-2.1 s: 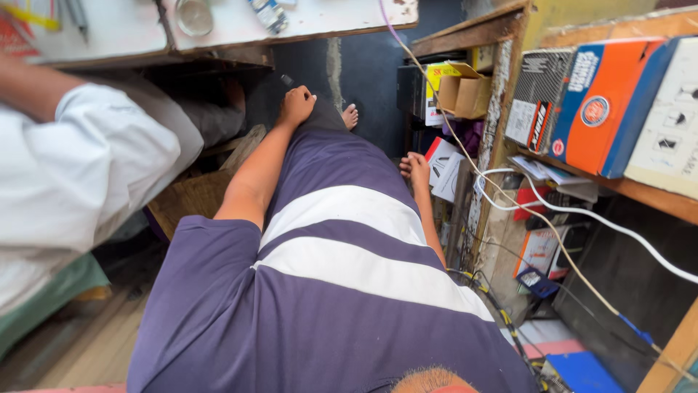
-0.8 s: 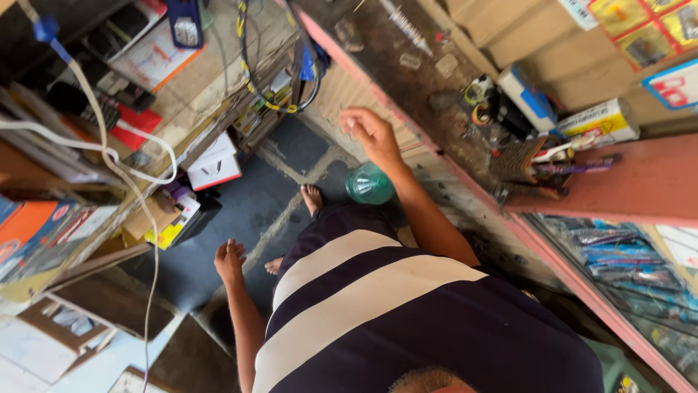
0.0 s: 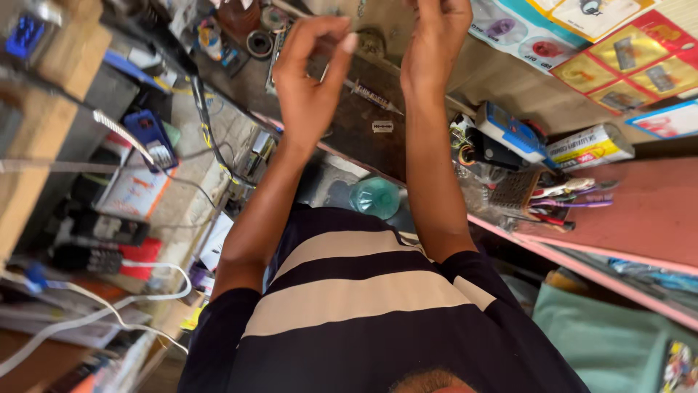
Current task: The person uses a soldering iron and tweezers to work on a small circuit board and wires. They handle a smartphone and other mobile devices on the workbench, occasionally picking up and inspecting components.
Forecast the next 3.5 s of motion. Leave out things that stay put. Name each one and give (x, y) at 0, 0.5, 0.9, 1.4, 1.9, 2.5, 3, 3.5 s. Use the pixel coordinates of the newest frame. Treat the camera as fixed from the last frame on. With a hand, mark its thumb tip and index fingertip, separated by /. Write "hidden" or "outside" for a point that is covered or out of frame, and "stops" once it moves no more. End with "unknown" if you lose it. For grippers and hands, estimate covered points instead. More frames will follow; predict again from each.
left hand: (350, 39)/(343, 21) outside outside outside outside outside outside outside
right hand: outside/(421, 3) outside outside outside outside outside outside outside

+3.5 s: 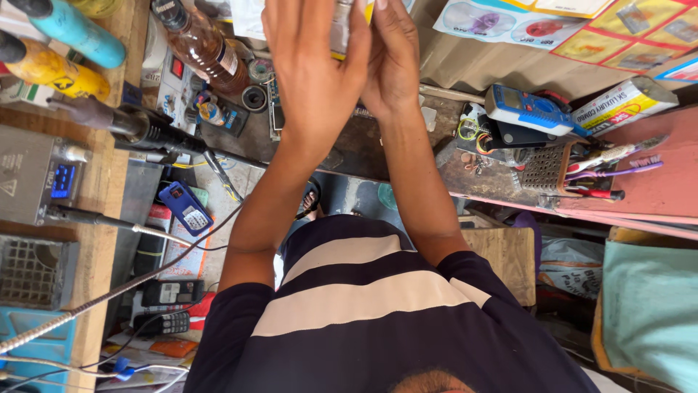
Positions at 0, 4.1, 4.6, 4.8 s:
left hand: (361, 13)/outside (261, 366)/(272, 351) stops

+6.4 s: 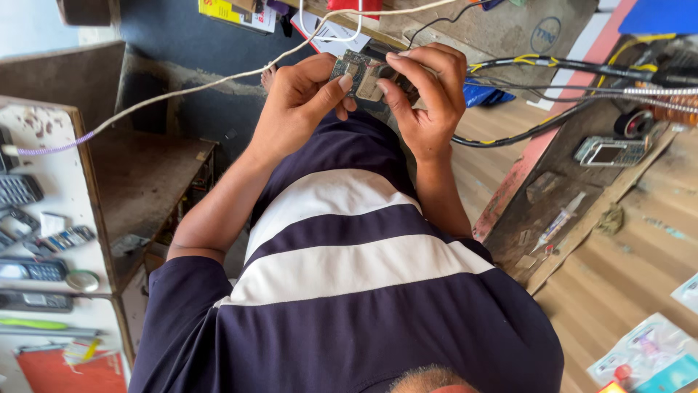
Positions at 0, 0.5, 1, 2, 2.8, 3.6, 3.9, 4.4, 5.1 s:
green-handled soldering iron: hidden hidden hidden hidden (478, 237) (390, 233) (391, 228) (381, 234) (381, 238)
phone circuit board with metal shields: (376, 79) (362, 62) (337, 78) (284, 171) (311, 189) (336, 175) (337, 170) (336, 170) (342, 175)
small black speaker with thin wires: hidden (363, 74) (305, 108) (237, 179) (265, 196) (298, 199) (300, 197) stops
left hand: (348, 78)/(358, 88) (331, 82)/(321, 54) (312, 115)/(303, 100) (255, 185)/(249, 176) (272, 199)/(265, 191) (306, 196)/(296, 192) stops
right hand: (374, 77)/(392, 56) (365, 75)/(378, 63) (328, 109)/(329, 101) (662, 102)/(682, 87) (493, 266)/(500, 220) (401, 248)/(400, 219) (404, 242)/(402, 214) (392, 248)/(393, 220) (392, 253)/(393, 226)

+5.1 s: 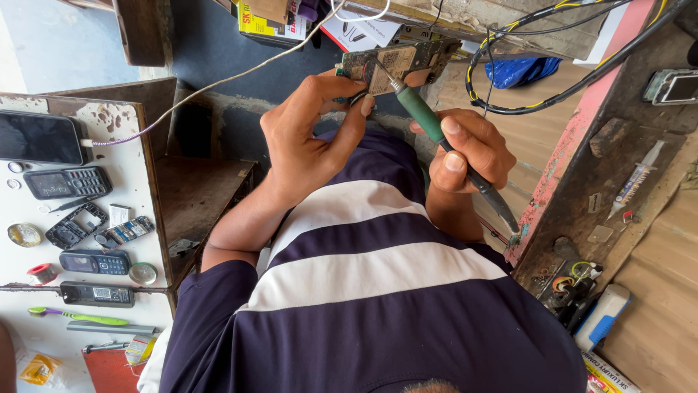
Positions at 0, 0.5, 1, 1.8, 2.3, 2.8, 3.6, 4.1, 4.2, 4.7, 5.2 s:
green-handled soldering iron: (443, 139) (442, 138) (437, 137) (433, 135) (434, 135) (436, 137) (440, 137) (485, 149) (523, 144) (547, 150) (564, 133)
phone circuit board with metal shields: (397, 66) (399, 64) (396, 65) (396, 63) (396, 62) (397, 66) (400, 66) (394, 63) (400, 82) outside hidden
left hand: (364, 100)/(353, 83) (364, 97)/(355, 82) (363, 94)/(353, 81) (363, 94)/(352, 79) (359, 94)/(350, 85) (359, 96)/(352, 87) (363, 96)/(354, 86) (362, 94)/(356, 85) (370, 89)/(368, 87) outside outside
right hand: (457, 153)/(455, 123) (457, 149)/(454, 119) (451, 150)/(449, 120) (446, 147)/(445, 119) (447, 148)/(445, 119) (448, 149)/(447, 120) (452, 147)/(451, 119) (495, 164)/(503, 131) (530, 165)/(545, 133) (555, 164)/(563, 135) (569, 153)/(580, 121)

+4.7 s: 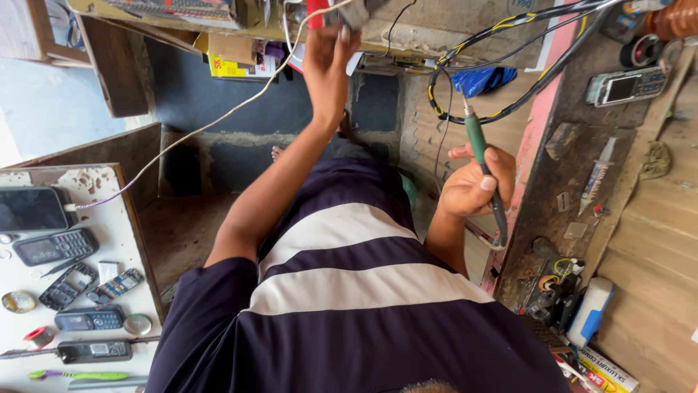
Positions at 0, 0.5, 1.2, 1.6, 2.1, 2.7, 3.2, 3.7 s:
green-handled soldering iron: (483, 166) (495, 149) (370, 105) (339, 140) (343, 150) (360, 156) (347, 155) (178, 209)
small black speaker with thin wires: hidden hidden (310, 147) (293, 173) (292, 169) (299, 167) (299, 179) (121, 242)
left hand: (341, 35)/(341, 30) outside (314, 153)/(312, 141) (299, 179)/(297, 166) (292, 173)/(294, 167) (301, 171)/(302, 165) (308, 178)/(305, 173) (132, 241)/(119, 239)
right hand: (492, 178)/(494, 150) (501, 167)/(506, 138) (337, 135)/(353, 125) (307, 158)/(319, 159) (313, 166)/(324, 168) (322, 169)/(341, 168) (311, 174)/(327, 171) (204, 230)/(176, 203)

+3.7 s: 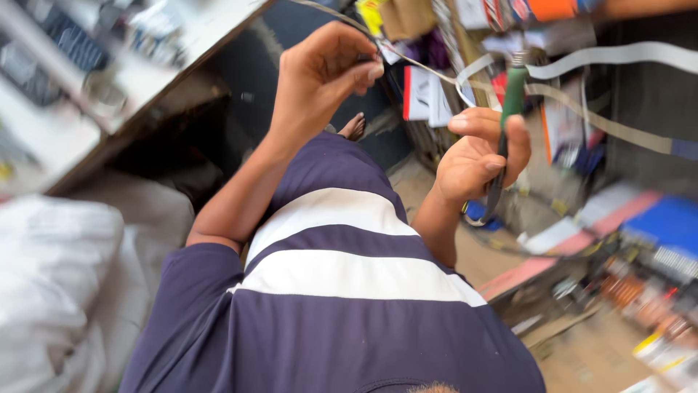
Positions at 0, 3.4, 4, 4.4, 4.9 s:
green-handled soldering iron: (508, 126) outside outside stops
small black speaker with thin wires: (369, 58) hidden outside stops
right hand: (498, 159)/(514, 120) outside (256, 11)/outside stops

